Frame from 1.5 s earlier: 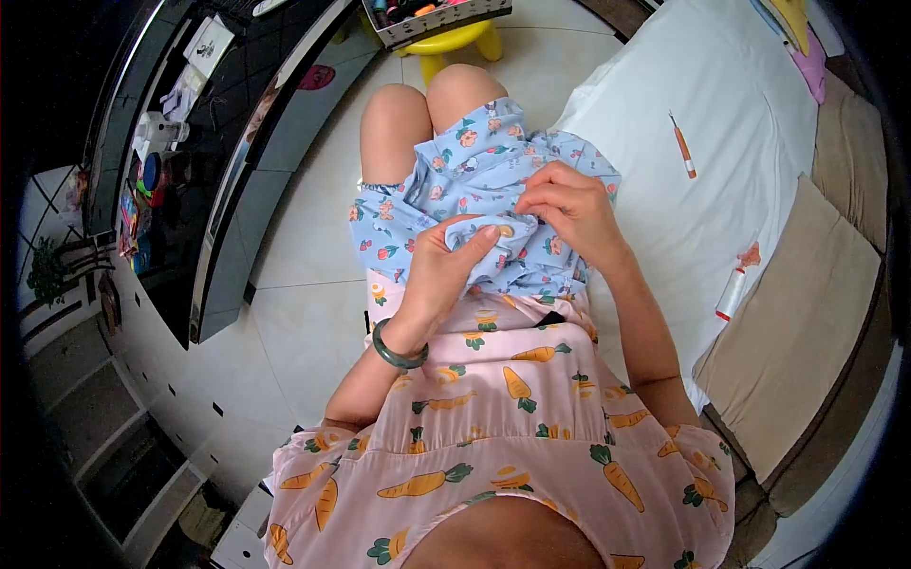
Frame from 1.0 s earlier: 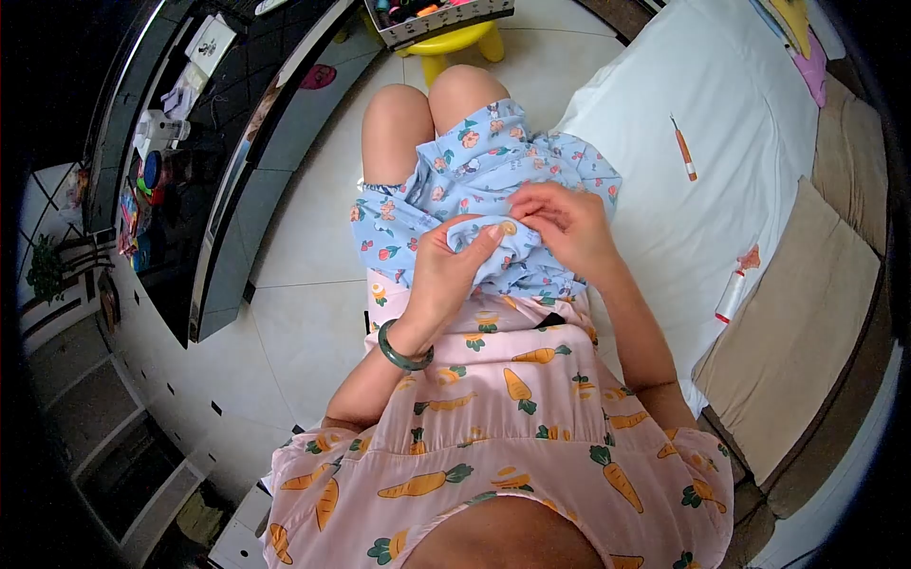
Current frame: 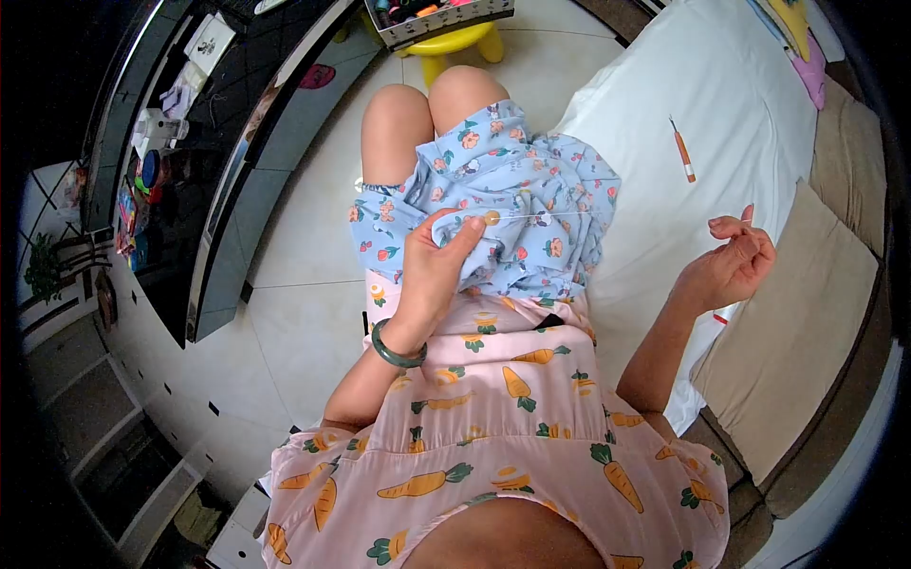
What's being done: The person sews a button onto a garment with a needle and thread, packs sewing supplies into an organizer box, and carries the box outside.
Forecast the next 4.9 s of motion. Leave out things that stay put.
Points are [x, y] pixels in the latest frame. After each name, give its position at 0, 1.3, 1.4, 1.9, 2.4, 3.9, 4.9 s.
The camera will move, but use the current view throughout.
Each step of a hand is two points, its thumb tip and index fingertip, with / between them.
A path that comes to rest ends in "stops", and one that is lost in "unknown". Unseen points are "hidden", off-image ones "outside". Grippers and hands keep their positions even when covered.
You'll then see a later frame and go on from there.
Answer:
sewing needle with white thread: [715, 223] [506, 233] [505, 233] [526, 220] [587, 188] [556, 223] [711, 458]
left hand: [479, 220]/[483, 220] [479, 232]/[473, 222] [479, 232]/[477, 220] [481, 262]/[502, 241] [497, 244]/[499, 227] [440, 222]/[459, 204] [491, 216]/[515, 242]
right hand: [757, 234]/[748, 228] [524, 246]/[518, 233] [523, 245]/[517, 232] [532, 221]/[542, 207] [641, 146]/[624, 160] [575, 235]/[572, 223] [749, 482]/[739, 483]

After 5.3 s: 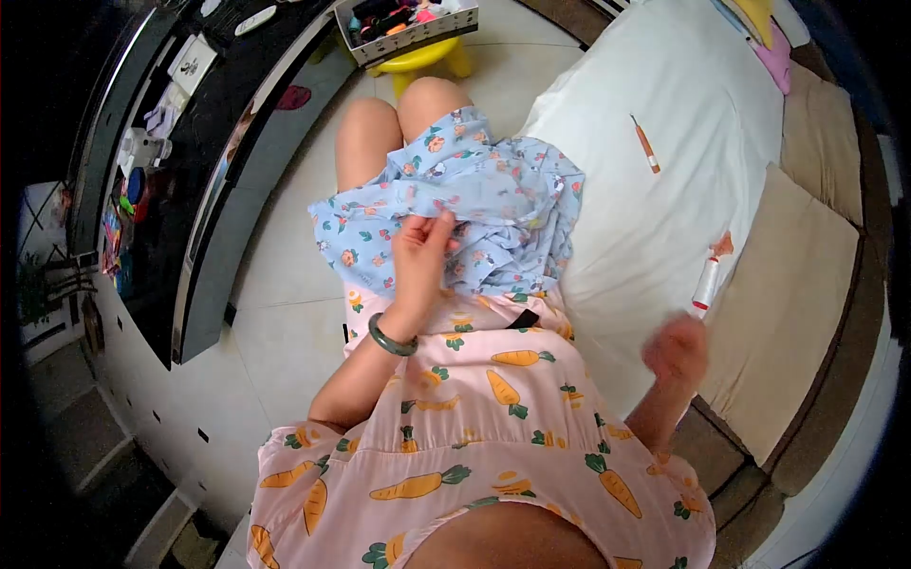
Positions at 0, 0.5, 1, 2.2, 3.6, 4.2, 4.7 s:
sewing needle with white thread: [635, 305] [549, 192] [614, 223] [498, 178] [613, 142] [655, 148] [541, 183]
left hand: [447, 214]/[450, 221] [422, 193]/[425, 200] [438, 185]/[447, 195] [444, 189]/[454, 198] [433, 192]/[431, 205] [454, 202]/[425, 201] [451, 195]/[430, 193]
right hand: [658, 340]/[658, 339] [549, 193]/[552, 178] [613, 244]/[614, 215] [513, 178]/[508, 171] [627, 138]/[620, 139] [676, 140]/[673, 139] [541, 182]/[537, 179]

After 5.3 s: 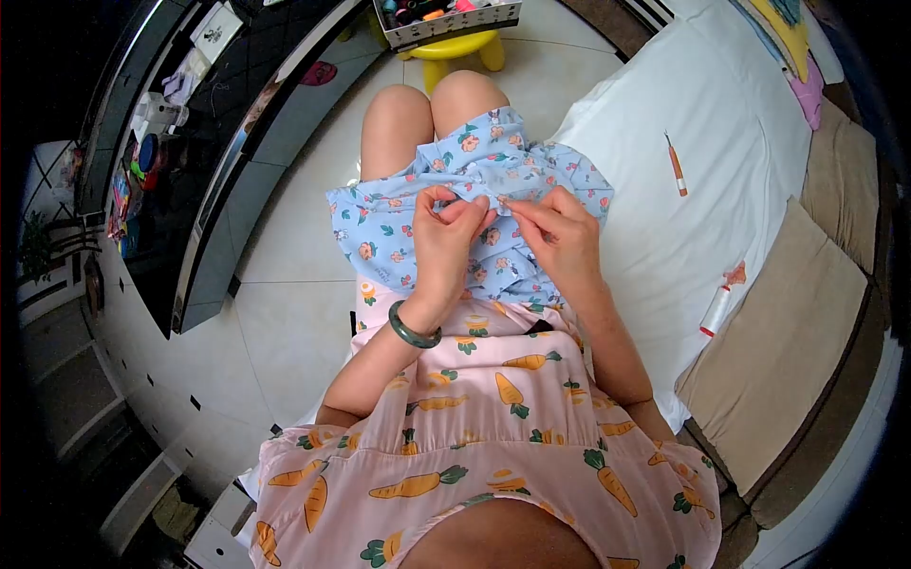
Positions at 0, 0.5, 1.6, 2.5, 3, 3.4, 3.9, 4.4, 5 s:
blue floral garment: [481, 208] [481, 208] [476, 196] [503, 210] [493, 210] [486, 212] stops
sewing needle with white thread: [501, 201] [498, 201] [503, 176] hidden hidden hidden [624, 226] stops
orange seam ripper: [676, 165] [676, 165] [676, 165] [676, 165] [616, 177] [549, 194] [521, 212] [517, 208] [524, 210]
left hand: [482, 200]/[454, 197] [484, 202]/[480, 185] [504, 224]/[502, 208] [533, 201]/[528, 200] [492, 167]/[501, 177] [491, 169]/[498, 176] [495, 181]/[504, 195] [489, 175]/[493, 192] [491, 208]/[501, 202]
right hand: [523, 217]/[515, 202] [521, 215]/[512, 200] [510, 175]/[512, 180] [687, 211]/[695, 213] [626, 192]/[617, 182] [570, 206]/[564, 187] [533, 220]/[524, 212] [526, 216]/[523, 209] [533, 219]/[527, 214]

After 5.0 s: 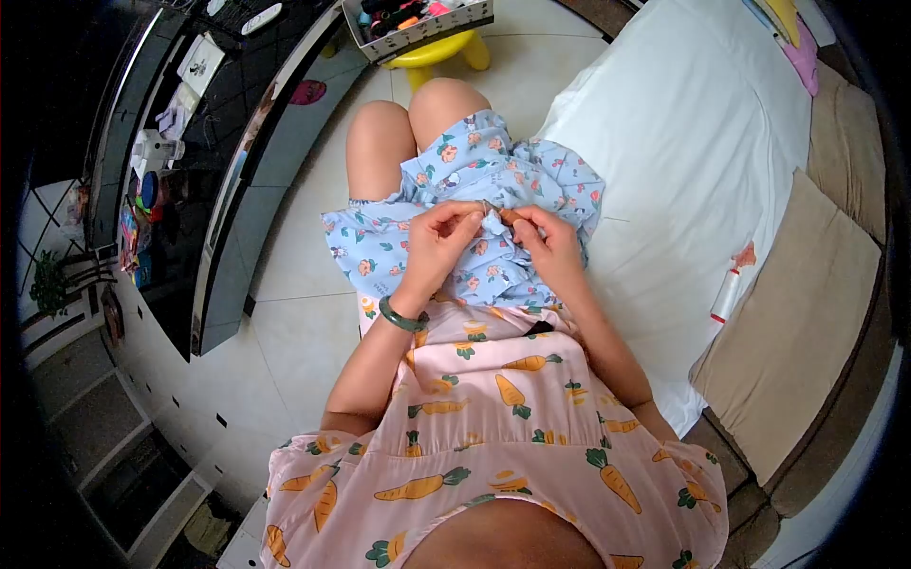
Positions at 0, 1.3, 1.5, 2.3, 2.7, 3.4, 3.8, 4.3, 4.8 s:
sewing needle with white thread: [616, 219] [616, 219] [616, 219] [688, 216] [570, 104] [221, 26] outside outside outside
orange seam ripper: [507, 215] [551, 207] [652, 207] [716, 223] [613, 86] outside hidden hidden hidden
white thread spool with red ends: [725, 294] [725, 294] [725, 294] [725, 294] [725, 294] [725, 294] [725, 294] [731, 277] outside
left hand: [472, 216]/[482, 209] [477, 203]/[480, 229] [465, 197]/[474, 212] [610, 189]/[628, 153] [548, 117]/[557, 107] [216, 32]/[225, 31] outside outside/[465, 6] outside
right hand: [516, 223]/[510, 218] [543, 217]/[546, 214] [643, 218]/[643, 220] [684, 218]/[684, 220] [580, 103]/[593, 101] outside [669, 122]/[681, 114] [722, 283]/[732, 288] outside

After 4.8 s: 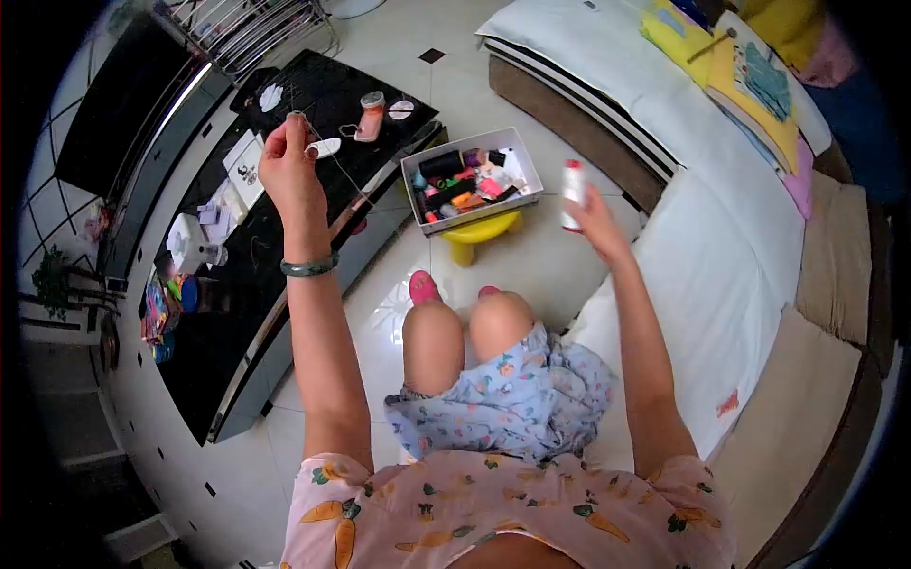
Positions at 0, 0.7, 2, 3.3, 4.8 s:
sewing needle with white thread: [298, 117] [415, 150] [397, 98] hidden hidden
white thread spool with red ends: [572, 195] [441, 213] stops
round black needle case: [400, 111] [400, 111] [400, 111] [397, 111] [502, 162]
left hand: [295, 115]/[305, 121] [412, 151]/[418, 158] [448, 172]/[448, 161] [434, 172]/[437, 161] [446, 172]/[449, 163]
right hand: [566, 202]/[569, 189] [425, 151]/[416, 152] [411, 96]/[408, 99] [403, 113]/[408, 87] [497, 185]/[515, 153]

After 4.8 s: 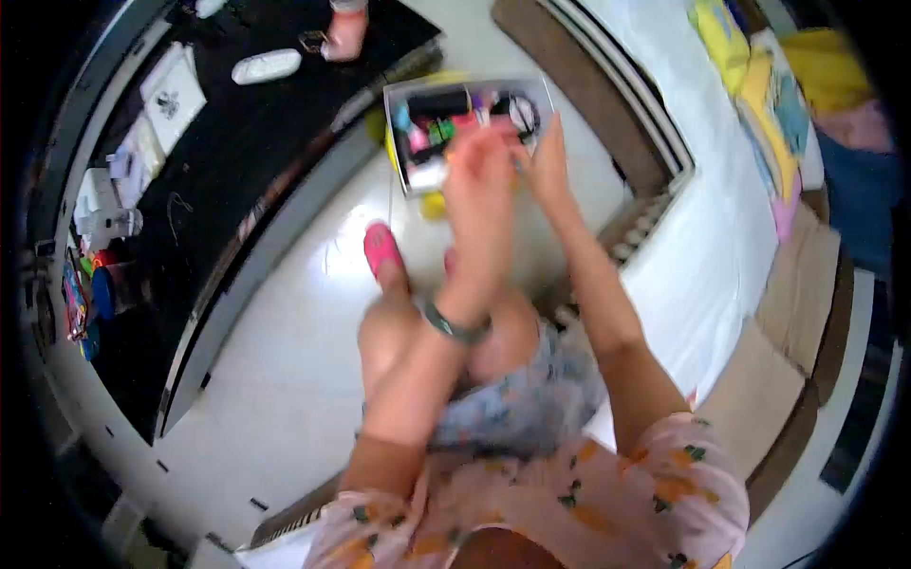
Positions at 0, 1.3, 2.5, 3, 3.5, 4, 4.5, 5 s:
blue floral garment: [520, 398] hidden [753, 243] stops
pink jar with clear lid: [344, 28] [344, 28] [344, 28] [344, 28] [344, 28] [349, 12] [476, 124] [511, 128]
scrap of white thread: hidden hidden [164, 203] [181, 163] [216, 151] [379, 122] [407, 168] [437, 146]

